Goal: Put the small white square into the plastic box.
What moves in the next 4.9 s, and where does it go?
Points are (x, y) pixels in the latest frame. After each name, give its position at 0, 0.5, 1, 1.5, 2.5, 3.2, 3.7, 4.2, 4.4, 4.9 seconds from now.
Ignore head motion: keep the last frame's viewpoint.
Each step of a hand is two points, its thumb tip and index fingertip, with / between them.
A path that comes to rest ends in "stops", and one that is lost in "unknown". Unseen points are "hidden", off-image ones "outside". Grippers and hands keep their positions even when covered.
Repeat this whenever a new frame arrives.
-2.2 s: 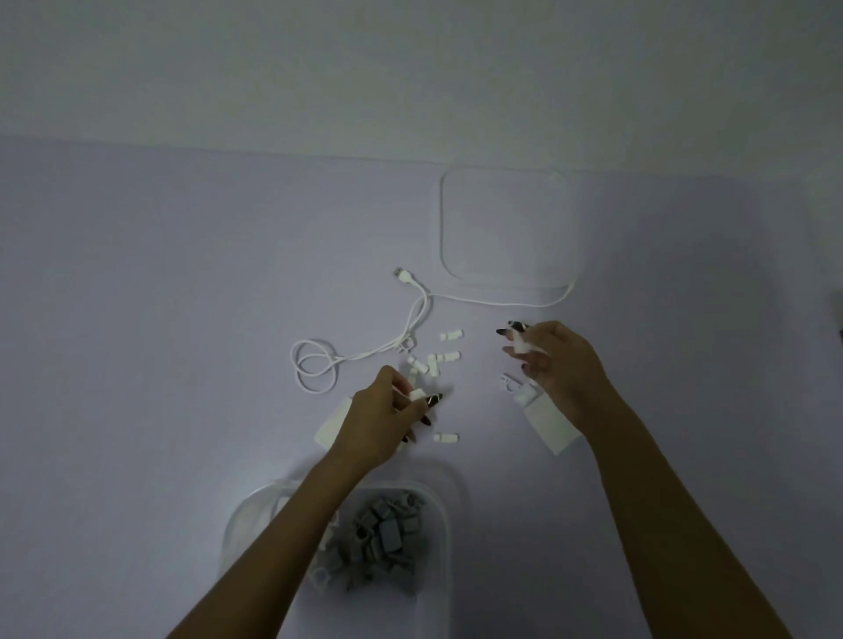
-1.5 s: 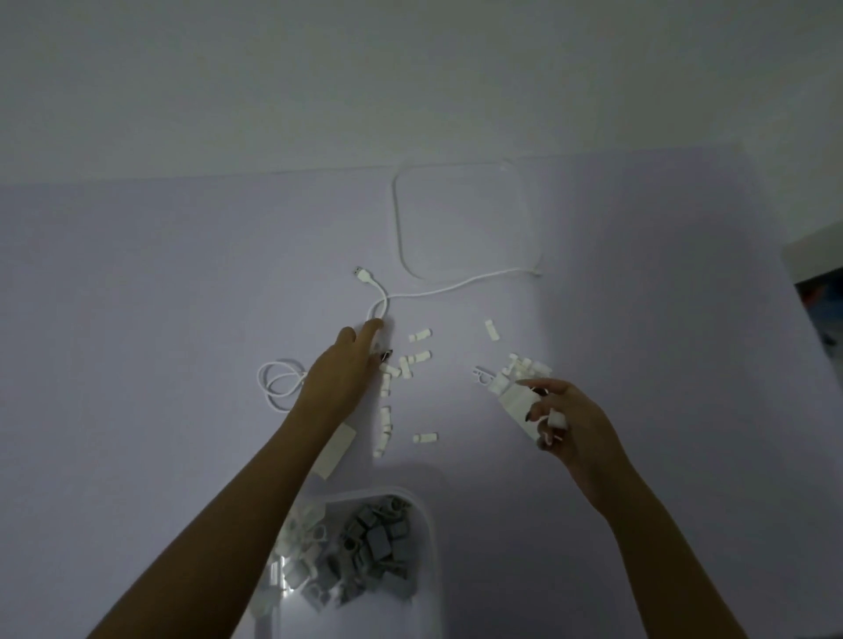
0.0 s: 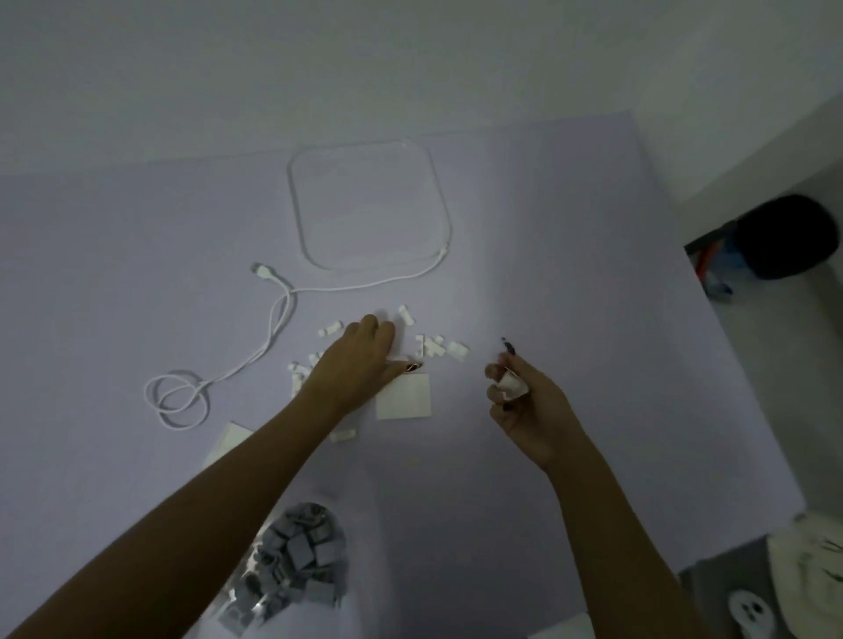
handful of white square clips: hidden (324, 327) (239, 419) (157, 606) (128, 613) hidden hidden hidden hidden hidden
handful of white square clips: (511, 386) (463, 353) (400, 406) (202, 582) (185, 583) hidden hidden hidden hidden hidden
left hand: (414, 360)/(382, 341) (315, 303)/(329, 335) (212, 377)/(251, 388) (146, 605)/(183, 574) (122, 595)/(129, 553) (302, 441)/(279, 426) (235, 398)/(243, 438) (184, 398)/(166, 408) (212, 389)/(221, 374) (308, 373)/(282, 370)
right hand: (504, 354)/(493, 360) (453, 354)/(468, 347) (386, 378)/(382, 379) (198, 592)/(146, 603) (197, 566)/(181, 548) (342, 422)/(359, 426) (365, 392)/(351, 379) (299, 418)/(319, 416) (308, 404)/(321, 416) (408, 394)/(382, 374)

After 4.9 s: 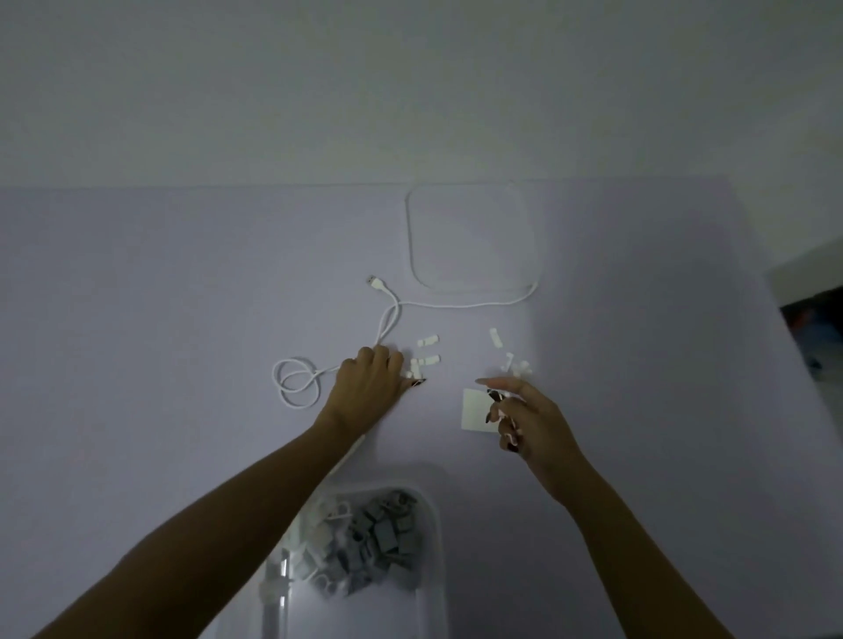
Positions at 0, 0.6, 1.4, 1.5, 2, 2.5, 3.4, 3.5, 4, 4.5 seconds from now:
handful of small white clips: (412, 369) (395, 355) (405, 345) (407, 349) (418, 366) (424, 370) (394, 357) (395, 367) (385, 393) (379, 372)
handful of small white clips: (518, 366) (518, 366) (520, 365) (532, 369) (560, 394) (554, 378) (544, 349) (539, 349) (516, 351) (494, 352)
left hand: (408, 377)/(383, 371) (381, 351)/(394, 348) (398, 348)/(396, 353) (428, 361)/(403, 350) (428, 368)/(402, 367) (426, 363)/(410, 366) (401, 333)/(416, 358) (399, 345)/(418, 368) (397, 372)/(396, 391) (377, 330)/(382, 382)
right hand: (501, 408)/(480, 386) (516, 363)/(545, 364) (514, 375)/(536, 374) (518, 367)/(528, 362) (555, 371)/(528, 353) (486, 342)/(515, 343) (541, 312)/(520, 319) (536, 317)/(543, 350) (512, 336)/(526, 366) (480, 312)/(484, 325)

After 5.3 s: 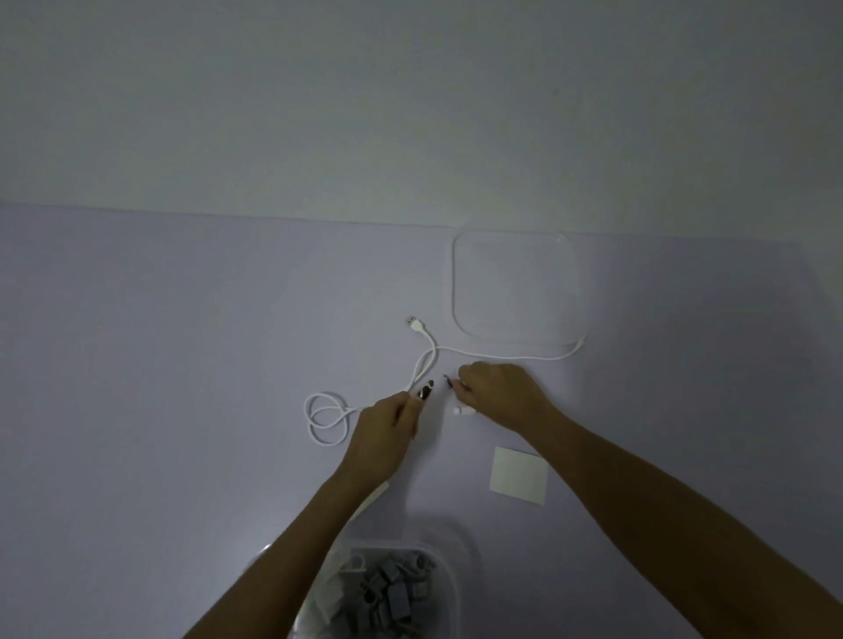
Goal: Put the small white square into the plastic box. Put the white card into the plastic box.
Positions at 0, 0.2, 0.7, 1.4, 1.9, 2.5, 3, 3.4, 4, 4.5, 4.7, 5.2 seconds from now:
white card: (373, 498) (373, 498) (373, 498) (373, 498) (373, 498) (373, 498) (373, 498) (373, 498) (356, 479) (359, 484) (339, 513) outside
white card: (519, 474) (519, 474) (519, 474) (519, 474) (519, 474) (519, 474) (519, 474) (519, 474) (511, 463) (396, 492) (360, 534) (323, 614)
handful of small white clips: hidden hidden hidden (392, 472) outside outside stops
handful of small white clips: (514, 382) (509, 375) (573, 437) (480, 538) outside outside stops
left hand: (415, 394)/(410, 431) (459, 397)/(431, 400) (495, 421)/(473, 395) (373, 450)/(405, 467) outside outside outside (349, 497)/(341, 459) (362, 466)/(341, 464) (340, 440)/(347, 494) (328, 469)/(346, 490) (266, 530)/(315, 487)
right hand: (463, 383)/(476, 393) (507, 346)/(516, 372) (578, 420)/(564, 426) (455, 519)/(441, 532) outside outside outside (501, 521)/(493, 487) (509, 461)/(518, 464) (415, 467)/(419, 462) (372, 502)/(406, 472) (384, 614)/(371, 615)

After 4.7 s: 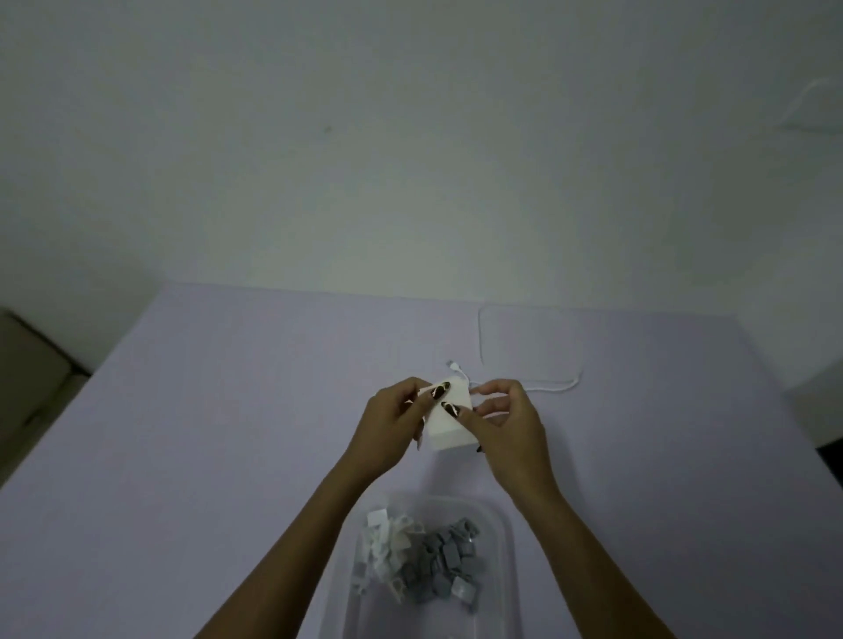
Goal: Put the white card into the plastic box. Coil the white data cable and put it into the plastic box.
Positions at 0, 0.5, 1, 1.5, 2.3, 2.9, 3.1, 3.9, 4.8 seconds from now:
white data cable: (464, 375) (464, 375) (464, 375) (464, 375) (464, 375) (471, 383) (443, 411) (457, 317) (490, 289)
white card: (445, 401) (437, 448) hidden hidden hidden hidden hidden hidden hidden
white card: (450, 424) (439, 447) outside outside outside hidden hidden hidden hidden
left hand: (435, 388)/(441, 405) (415, 399)/(432, 390) (341, 533)/(347, 504) (338, 534)/(348, 507) (387, 453)/(385, 430) (410, 434)/(409, 425) (425, 403)/(417, 405) (402, 281)/(410, 297) (295, 205)/(300, 205)
right hand: (458, 405)/(474, 393) (468, 455)/(461, 458) outside outside (445, 472)/(456, 462) (445, 427)/(447, 416) (443, 414)/(447, 405) (504, 320)/(490, 304) (594, 321)/(601, 351)

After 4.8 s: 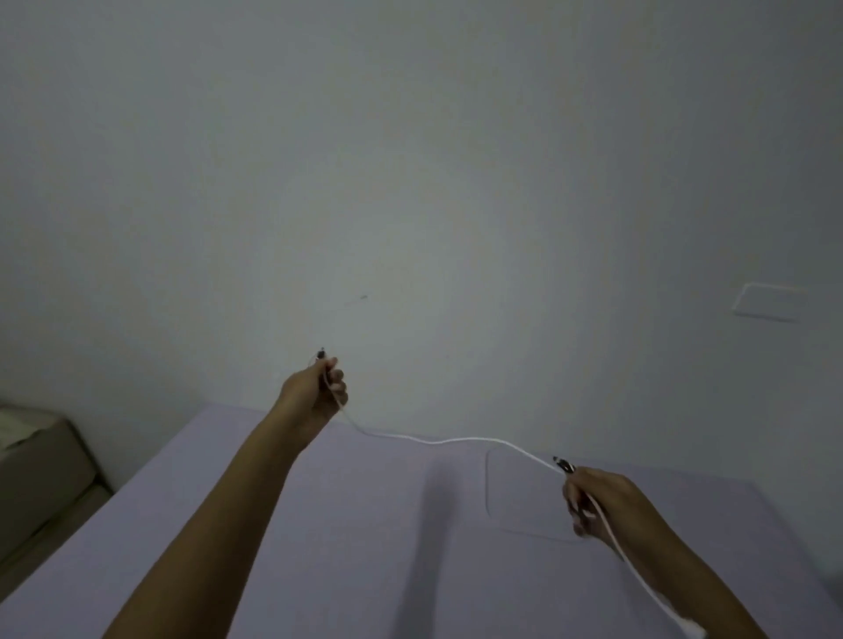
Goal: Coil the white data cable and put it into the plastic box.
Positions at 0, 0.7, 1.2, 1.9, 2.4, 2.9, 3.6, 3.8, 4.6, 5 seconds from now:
white data cable: (481, 440) (505, 449) (490, 402) (547, 416) (435, 371) (485, 355) (430, 344) (413, 361) (458, 352) (427, 307)
left hand: (330, 362)/(333, 364) (396, 335)/(433, 369) (398, 285)/(420, 299) (443, 338)/(432, 362) (400, 263)/(409, 232) (420, 347)/(436, 378) (405, 304)/(394, 319) (407, 312)/(422, 337) (449, 325)/(431, 351) (421, 255)/(427, 274)
right hand: (569, 478)/(572, 509) (457, 357)/(457, 375) (468, 346)/(486, 355) (497, 311)/(490, 316) (446, 403)/(440, 415) (516, 356)/(510, 372) (460, 380)/(445, 399) (403, 421)/(401, 391) (506, 312)/(499, 322) (420, 363)/(418, 341)

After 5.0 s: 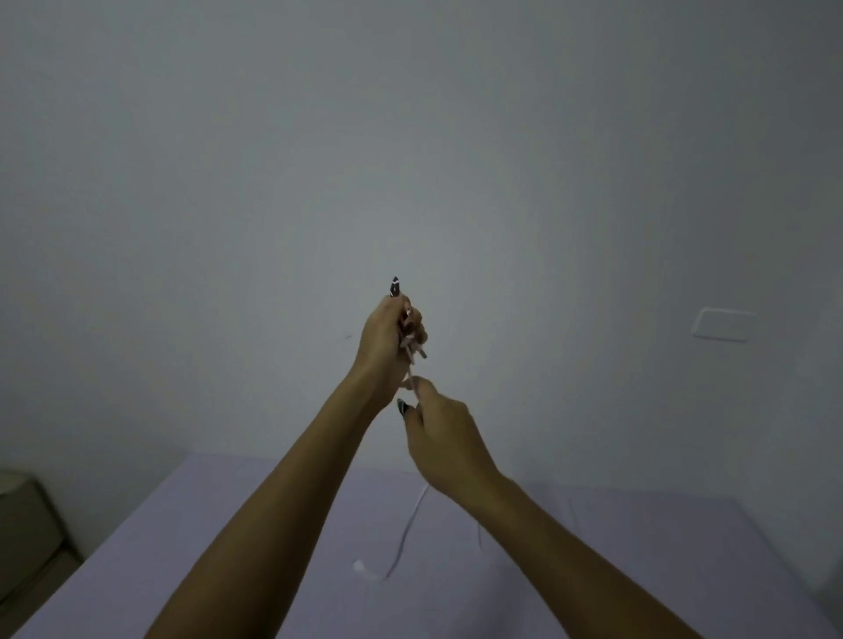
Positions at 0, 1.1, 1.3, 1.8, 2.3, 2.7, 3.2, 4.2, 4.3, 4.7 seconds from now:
white data cable: (410, 347) (406, 397) (432, 428) (459, 427) (450, 421) (438, 405) (441, 411) (445, 400) stops
left hand: (402, 299)/(408, 316) (405, 348)/(413, 379) (426, 393)/(423, 436) (476, 403)/(447, 457) (448, 377)/(451, 425) (435, 361)/(436, 410) (445, 346)/(433, 401) (421, 362)/(433, 387) (422, 361)/(433, 385) (434, 357)/(434, 389)
right hand: (405, 400)/(403, 379) (410, 462)/(398, 458) (450, 415)/(444, 405) (454, 428)/(467, 433) (450, 413)/(445, 355) (446, 397)/(436, 397) (455, 386)/(449, 401) (451, 400)/(438, 390) (449, 399)/(441, 401) (466, 385)/(459, 407)

